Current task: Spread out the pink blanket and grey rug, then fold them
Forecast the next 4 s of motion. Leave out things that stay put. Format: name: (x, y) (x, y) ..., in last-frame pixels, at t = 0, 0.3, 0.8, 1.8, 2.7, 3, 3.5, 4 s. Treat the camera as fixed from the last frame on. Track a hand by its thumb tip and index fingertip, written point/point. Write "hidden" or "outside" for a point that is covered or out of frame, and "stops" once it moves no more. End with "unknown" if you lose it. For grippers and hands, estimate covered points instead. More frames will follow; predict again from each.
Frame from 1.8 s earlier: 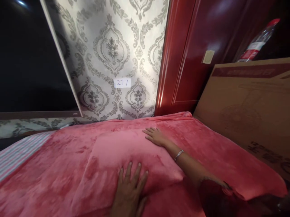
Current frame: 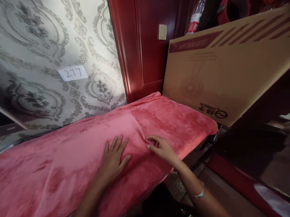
right hand: (146, 146)/(144, 139) (149, 144)/(148, 144) (142, 139)/(142, 136) (141, 138)/(143, 135) (147, 144)/(149, 138) (147, 145)/(150, 143) (147, 142)/(151, 145) (141, 139)/(143, 139)

